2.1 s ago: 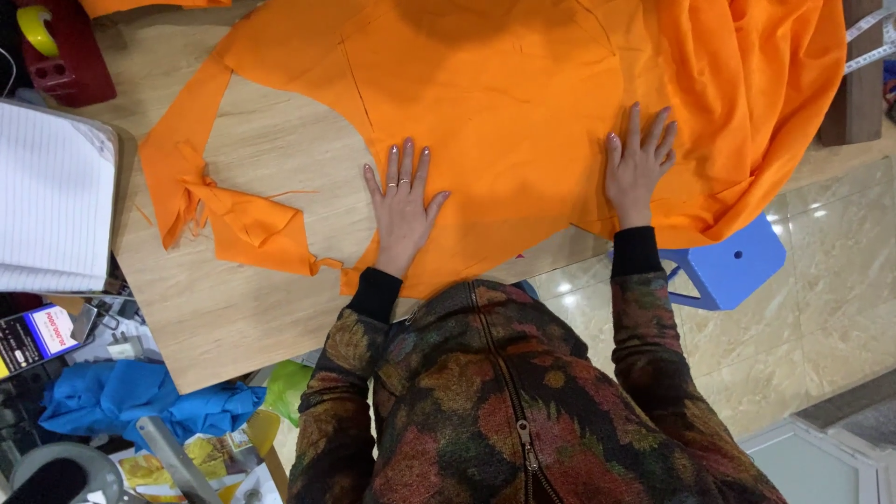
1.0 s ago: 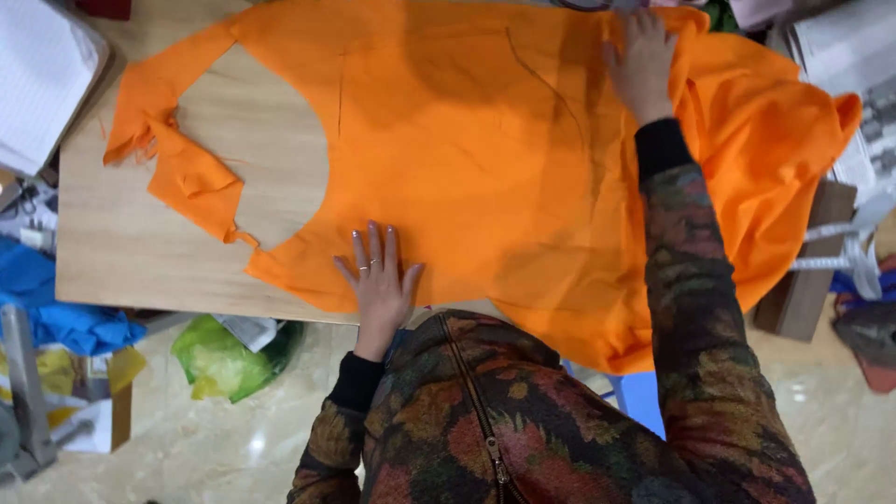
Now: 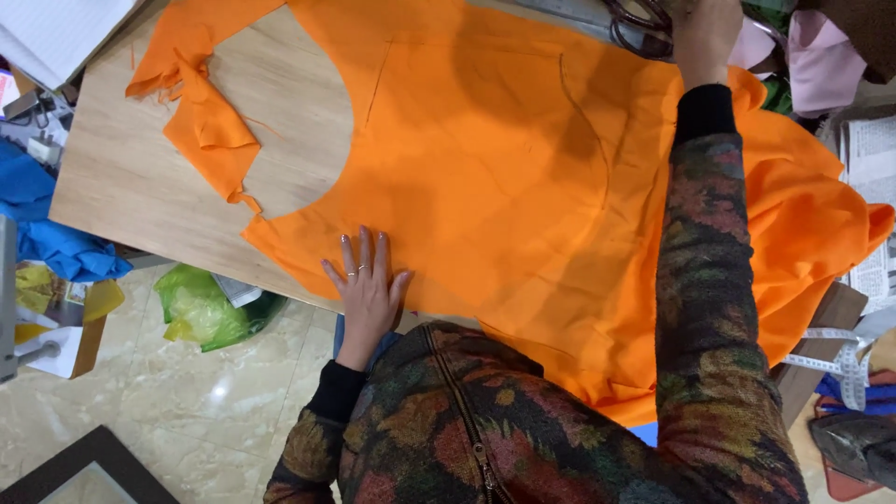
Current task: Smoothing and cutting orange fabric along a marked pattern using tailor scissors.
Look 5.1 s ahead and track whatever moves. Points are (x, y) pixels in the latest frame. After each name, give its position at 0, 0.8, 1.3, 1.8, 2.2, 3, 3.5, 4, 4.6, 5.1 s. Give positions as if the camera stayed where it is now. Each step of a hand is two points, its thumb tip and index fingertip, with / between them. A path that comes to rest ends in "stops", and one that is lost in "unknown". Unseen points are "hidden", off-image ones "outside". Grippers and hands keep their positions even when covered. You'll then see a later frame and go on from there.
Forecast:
large tailor scissors: (665, 20) outside (747, 180) (500, 407) (424, 432) (457, 458) (419, 440) (419, 394) (420, 381) (417, 377)
left hand: (410, 272)/(385, 234) (408, 273)/(378, 236) (415, 295)/(404, 252) (392, 342)/(417, 326) (433, 335)/(460, 322) (571, 281)/(607, 241) (420, 354)/(449, 333) (424, 351)/(453, 330) (425, 349)/(456, 323) (426, 348)/(457, 321)

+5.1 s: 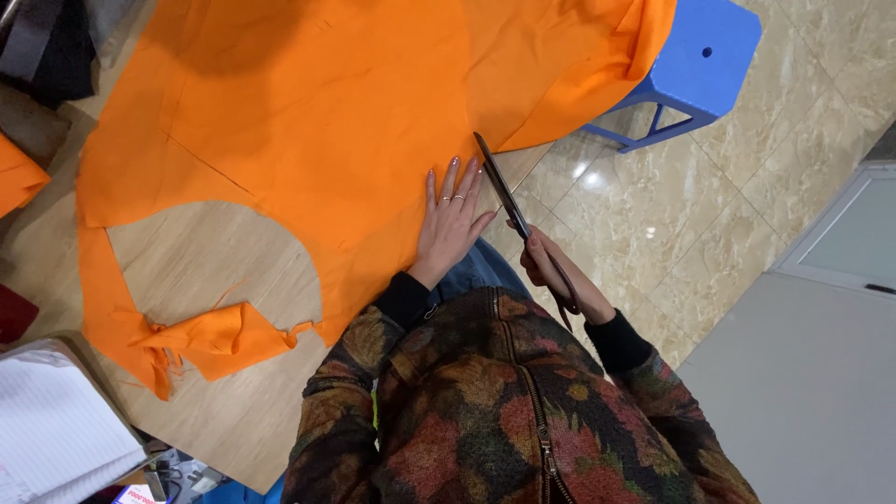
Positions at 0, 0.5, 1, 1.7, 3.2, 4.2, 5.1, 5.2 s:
large tailor scissors: (518, 224) (510, 216) (496, 209) (484, 198) (466, 161) (475, 142) (486, 119) (488, 119)
left hand: (498, 210)/(483, 168) (497, 208)/(482, 166) (492, 206)/(475, 163) (480, 197)/(467, 156) (443, 192)/(450, 150) (444, 202)/(452, 155) (455, 206)/(460, 155) (457, 206)/(461, 153)
right hand: (533, 231)/(503, 225) (520, 219)/(491, 225) (504, 210)/(485, 240) (485, 205)/(470, 229) (453, 159)/(456, 167) (461, 142)/(452, 160) (485, 114)/(470, 144) (485, 116)/(470, 149)

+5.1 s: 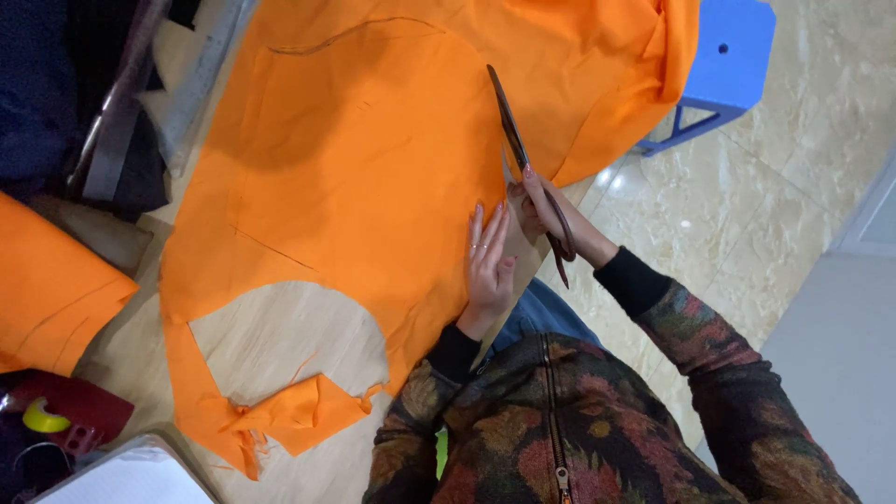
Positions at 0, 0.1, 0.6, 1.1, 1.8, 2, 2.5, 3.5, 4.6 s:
large tailor scissors: (525, 168) (526, 169) (532, 148) (537, 139) (537, 111) (534, 105) (536, 102) (538, 86) (529, 55)
left hand: (514, 263)/(509, 211) (516, 263)/(510, 210) (525, 259)/(517, 211) (526, 256)/(515, 212) (523, 255)/(508, 212) (521, 253)/(507, 211) (518, 249)/(500, 210) (518, 250)/(504, 214) (527, 216)/(513, 193)
right hand: (525, 166)/(510, 193) (526, 168)/(511, 197) (536, 147)/(523, 181) (545, 132)/(533, 171) (542, 106)/(545, 146) (538, 103)/(542, 140) (539, 100)/(544, 132) (544, 80)/(545, 120) (536, 49)/(559, 79)

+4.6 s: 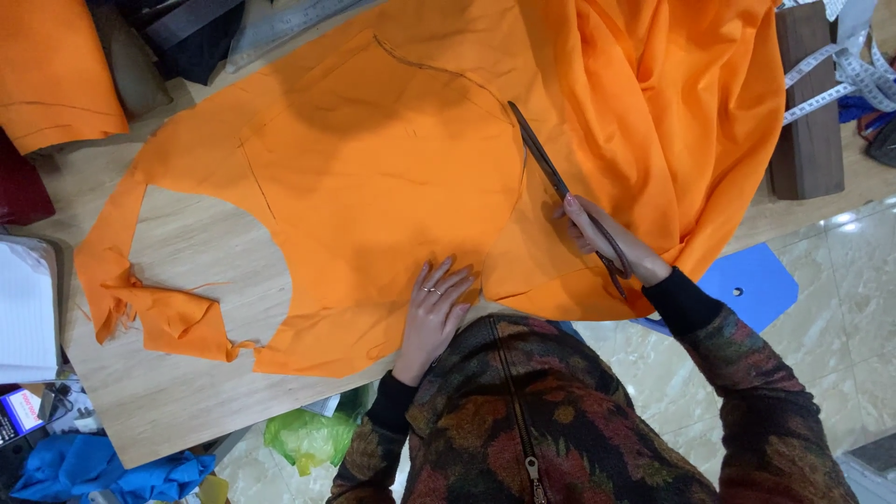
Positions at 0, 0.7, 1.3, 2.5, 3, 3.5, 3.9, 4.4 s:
large tailor scissors: (563, 192) (566, 171) (565, 153) (559, 123) (549, 108) (540, 100) (528, 97) (510, 92)
left hand: (469, 305)/(474, 279) (471, 297)/(474, 274) (472, 293)/(475, 269) (467, 287)/(468, 266) stops
right hand: (570, 192)/(572, 226) (566, 175)/(576, 205) (568, 151)/(577, 186) (557, 123)/(578, 151) (546, 107)/(570, 134) (537, 101)/(565, 126) (527, 97)/(553, 121) (505, 93)/(536, 116)

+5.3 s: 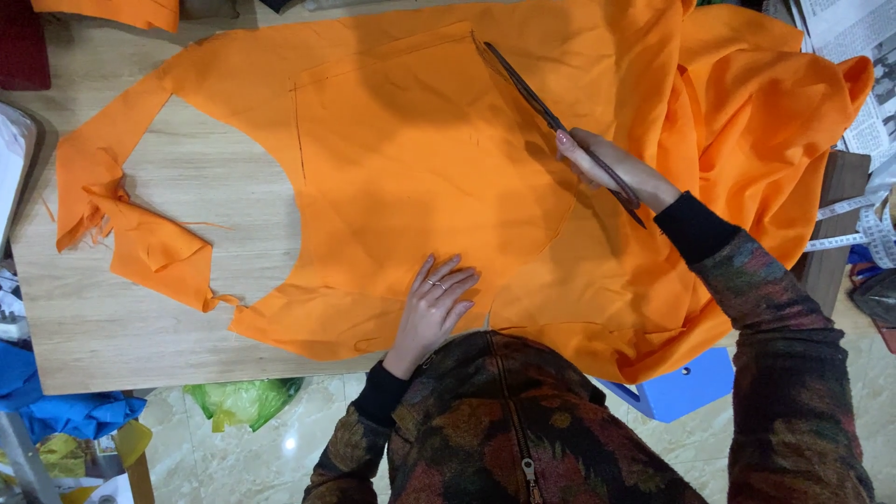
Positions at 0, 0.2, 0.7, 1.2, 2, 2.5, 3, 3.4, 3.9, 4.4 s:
large tailor scissors: (557, 127) (558, 129) (544, 123) (530, 120) (520, 114) (517, 115) (509, 108) (508, 108) (509, 105) (569, 105)
right hand: (555, 127)/(568, 161) (551, 130)/(568, 160) (539, 125)/(552, 161) (526, 120)/(527, 157) (519, 113)/(512, 148) (516, 111)/(512, 150) (507, 103)/(503, 144) (506, 100)/(500, 146) (509, 99)/(502, 138) (568, 107)/(560, 135)

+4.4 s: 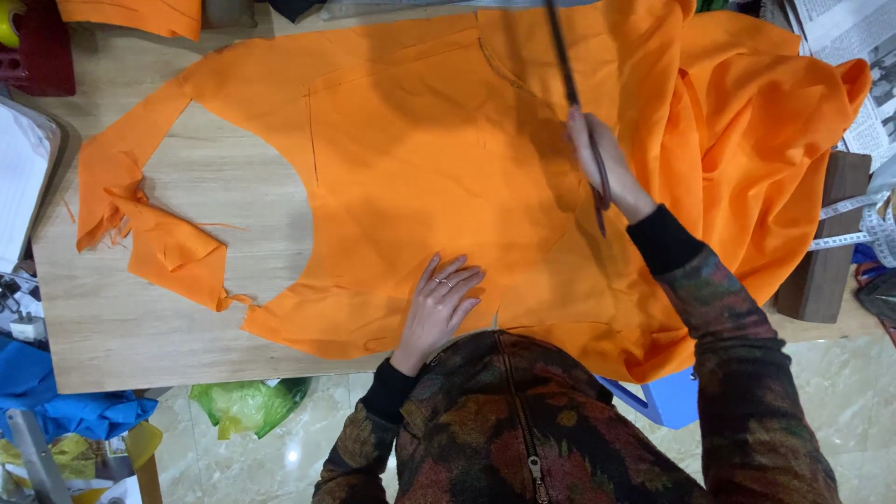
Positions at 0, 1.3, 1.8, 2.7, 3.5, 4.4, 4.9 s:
large tailor scissors: (575, 106) (644, 159) (729, 146) (659, 286) (574, 300) (571, 281) (571, 260)
large bunched orange fabric: (710, 171) (727, 190) (746, 180) (729, 220) stops
left hand: (482, 298)/(484, 276) (485, 305)/(484, 284) (489, 309)/(487, 288) (577, 217)/(584, 167) (554, 215)/(547, 211) (546, 208)/(546, 207) (549, 206)/(547, 208)
right hand: (575, 108)/(567, 136) (621, 181)/(651, 178) (702, 159)/(727, 172) (661, 302)/(633, 296) (594, 319)/(556, 297) (588, 293)/(551, 278) (584, 267)/(548, 268)

